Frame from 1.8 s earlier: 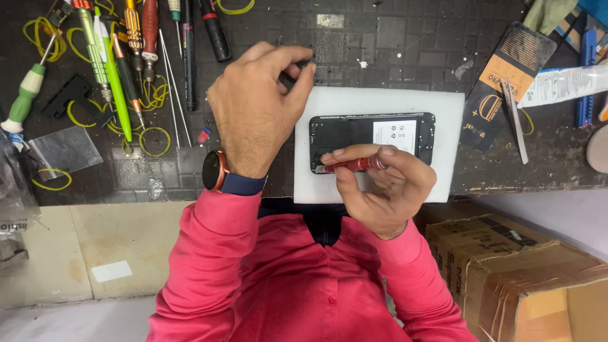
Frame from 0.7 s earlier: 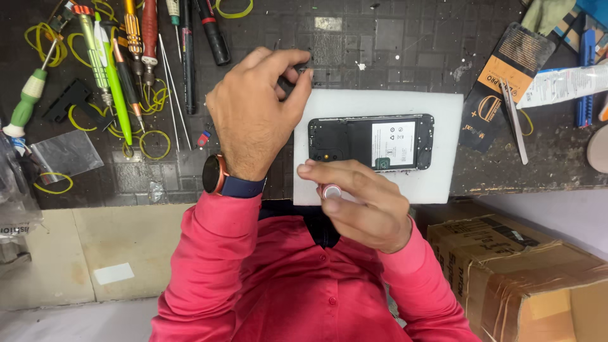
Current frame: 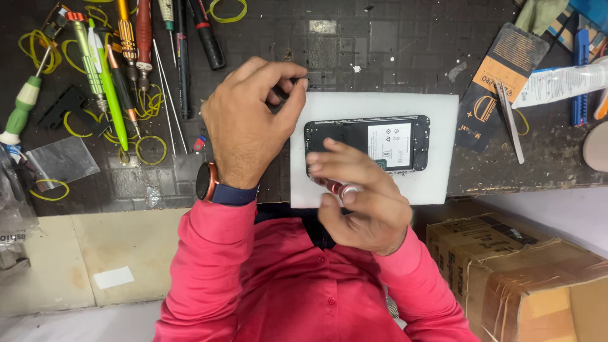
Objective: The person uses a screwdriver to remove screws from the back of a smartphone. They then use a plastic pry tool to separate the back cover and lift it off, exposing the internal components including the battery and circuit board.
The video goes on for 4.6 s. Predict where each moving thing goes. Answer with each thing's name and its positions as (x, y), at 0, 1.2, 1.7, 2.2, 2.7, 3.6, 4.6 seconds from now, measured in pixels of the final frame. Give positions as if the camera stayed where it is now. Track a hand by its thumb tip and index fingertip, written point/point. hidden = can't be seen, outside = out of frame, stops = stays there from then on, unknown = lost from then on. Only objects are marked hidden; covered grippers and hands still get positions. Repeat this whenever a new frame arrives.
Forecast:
pink metal screwdriver: (333, 187) (319, 191) (328, 189) (331, 185) (326, 182) (444, 134) (451, 132)
left hand: (303, 83)/(300, 74) (298, 148)/(325, 115) (308, 190)/(325, 121) (307, 187)/(320, 128) (309, 191)/(322, 128) (318, 163)/(310, 158) (326, 56)/(322, 48)
right hand: (323, 189)/(348, 194) (308, 198)/(329, 201) (311, 187)/(338, 191) (327, 182)/(349, 178) (316, 190)/(345, 191) (453, 134)/(510, 116) (471, 124)/(503, 110)

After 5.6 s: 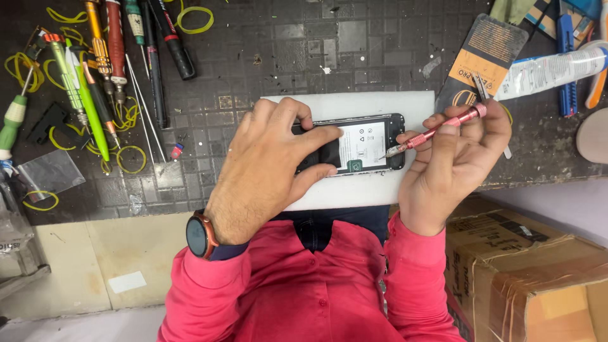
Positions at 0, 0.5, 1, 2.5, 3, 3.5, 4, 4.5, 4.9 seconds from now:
black smartphone: (344, 146) (344, 146) (344, 146) (338, 143) (304, 145) (326, 147) (332, 151) (334, 152) (336, 157)
pink metal screwdriver: (432, 132) (429, 134) (428, 131) (381, 123) (399, 129) (443, 56) (429, 101) stops
black inner phone cover with flap: hidden hidden hidden (304, 132) (275, 108) (312, 105) (316, 108) (316, 106) (311, 109)
left hand: (331, 174)/(337, 134) (326, 171)/(315, 155) (324, 171)/(307, 157) (268, 185)/(228, 140) (231, 135)/(326, 90) (272, 119)/(359, 102) (285, 120)/(348, 108) (283, 116)/(364, 130) (287, 123)/(368, 140)
right hand: (450, 122)/(483, 106) (448, 121)/(480, 107) (446, 124)/(479, 106) (356, 191)/(379, 110) (371, 150)/(388, 119) (441, 68)/(454, 38) (343, 138)/(338, 119) (334, 134)/(335, 111) (335, 136)/(323, 89)

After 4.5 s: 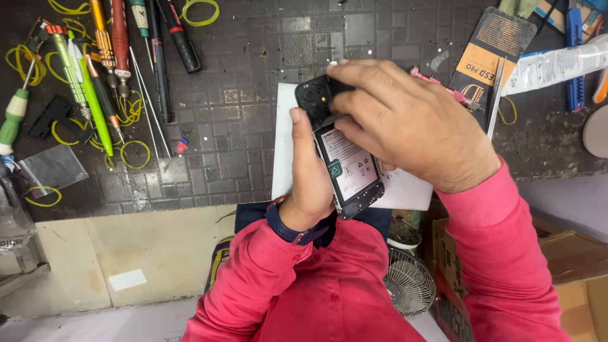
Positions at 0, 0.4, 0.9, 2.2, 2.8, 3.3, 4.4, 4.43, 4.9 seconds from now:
black smartphone: (339, 144) (341, 150) (343, 153) (344, 154) (338, 154) (337, 149) (358, 162) stops
black inner phone cover with flap: (321, 98) (316, 102) (320, 105) (327, 106) (320, 107) (333, 114) (359, 133) stops
left hand: (288, 109)/(371, 123) (292, 116)/(374, 133) (298, 114)/(379, 138) (304, 123)/(364, 112) (296, 123)/(354, 108) (289, 123)/(368, 112) (353, 174)/(390, 136) stops
right hand: (340, 126)/(342, 102) (342, 128)/(329, 79) (340, 129)/(332, 82) (343, 141)/(350, 117) (336, 135)/(341, 116) (347, 173)/(368, 155) (382, 180)/(391, 178) stops

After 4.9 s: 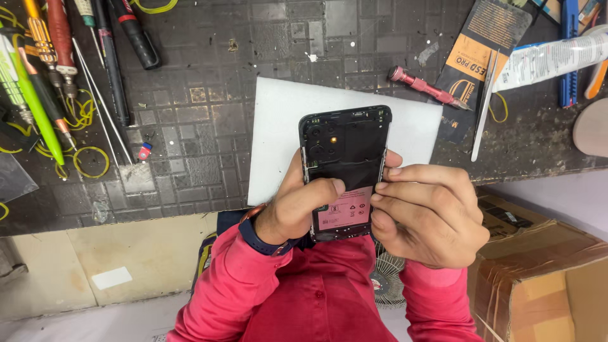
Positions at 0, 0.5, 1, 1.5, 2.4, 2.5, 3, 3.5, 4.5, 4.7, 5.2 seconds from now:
black smartphone: (344, 172) (347, 174) (343, 174) (352, 176) (360, 179) (363, 178) (351, 173) (354, 170) stops
silver tweezers: (484, 105) (484, 105) (484, 105) (484, 105) (484, 105) (491, 92) (505, 102) (521, 112) (489, 175) (489, 180) (476, 177)
black inner phone cover with flap: (345, 139) (348, 139) (348, 137) (358, 134) (370, 131) (375, 132) (356, 135) (360, 133) stops
left hand: (335, 187)/(378, 147) (338, 186)/(379, 149) (313, 155)/(382, 141) (315, 155)/(373, 145) (352, 145)/(393, 140) (353, 154)/(393, 145) (330, 138)/(386, 135) (344, 158)/(387, 131) (306, 115)/(389, 132) (305, 114)/(390, 134) (304, 114)/(387, 139)
right hand: (366, 193)/(377, 191) (365, 193)/(378, 192) (352, 199)/(405, 146) (373, 164)/(375, 137) (486, 101)/(504, 87) (482, 105)/(501, 100) (536, 138)/(548, 125) (504, 147)/(495, 136) (443, 162)/(471, 167) (438, 161)/(470, 170) (434, 162)/(469, 166)

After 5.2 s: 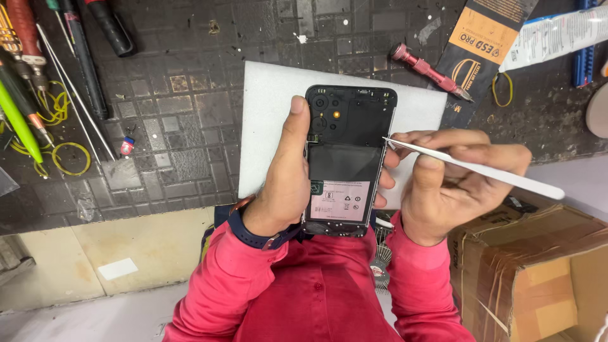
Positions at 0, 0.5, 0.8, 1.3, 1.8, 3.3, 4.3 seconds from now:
black smartphone: (346, 160) (339, 162) (341, 165) (341, 164) (340, 167) (331, 165) (331, 168)
silver tweezers: (475, 168) (463, 151) (470, 149) (473, 129) (455, 110) (410, 13) (410, 13)
black inner phone cover with flap: (350, 116) (341, 117) (345, 121) (348, 121) (347, 127) (339, 130) (335, 136)
left hand: (288, 102)/(381, 126) (281, 100)/(377, 123) (286, 103)/(379, 126) (290, 102)/(385, 125) (287, 101)/(380, 130) (281, 116)/(367, 127) (290, 116)/(368, 123)
right hand: (431, 151)/(469, 154) (429, 141)/(455, 142) (434, 137)/(461, 142) (432, 123)/(459, 121) (430, 114)/(447, 110) (394, 106)/(401, 95) (348, 139)/(371, 110)

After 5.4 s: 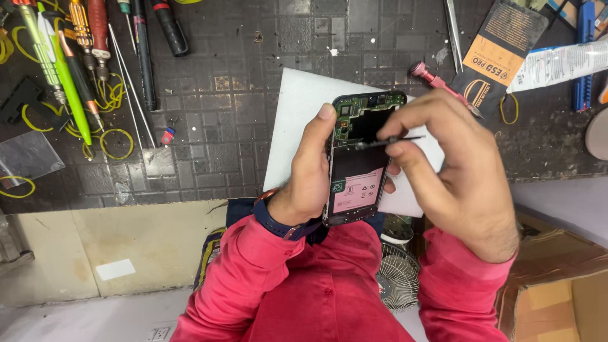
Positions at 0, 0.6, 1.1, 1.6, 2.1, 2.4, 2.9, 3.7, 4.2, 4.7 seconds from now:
black inner phone cover with flap: (376, 143) (368, 172) (367, 171) (372, 178) (378, 191) (377, 196) (374, 195) (383, 154) (376, 125) (375, 115)
left hand: (321, 106)/(390, 121) (328, 108)/(394, 137) (329, 110)/(395, 137) (355, 175)/(392, 138) (359, 198)/(397, 139) (362, 206)/(398, 151) (351, 207)/(400, 138) (331, 126)/(401, 136) (338, 111)/(400, 128) (338, 109)/(384, 126)
right hand: (393, 144)/(396, 131) (381, 174)/(393, 169) (381, 178)/(393, 175) (380, 190)/(391, 177) (382, 166)/(387, 147) (379, 174)/(376, 155) (373, 172)/(371, 158) (391, 154)/(423, 125) (358, 180)/(388, 133) (372, 138)/(388, 132)

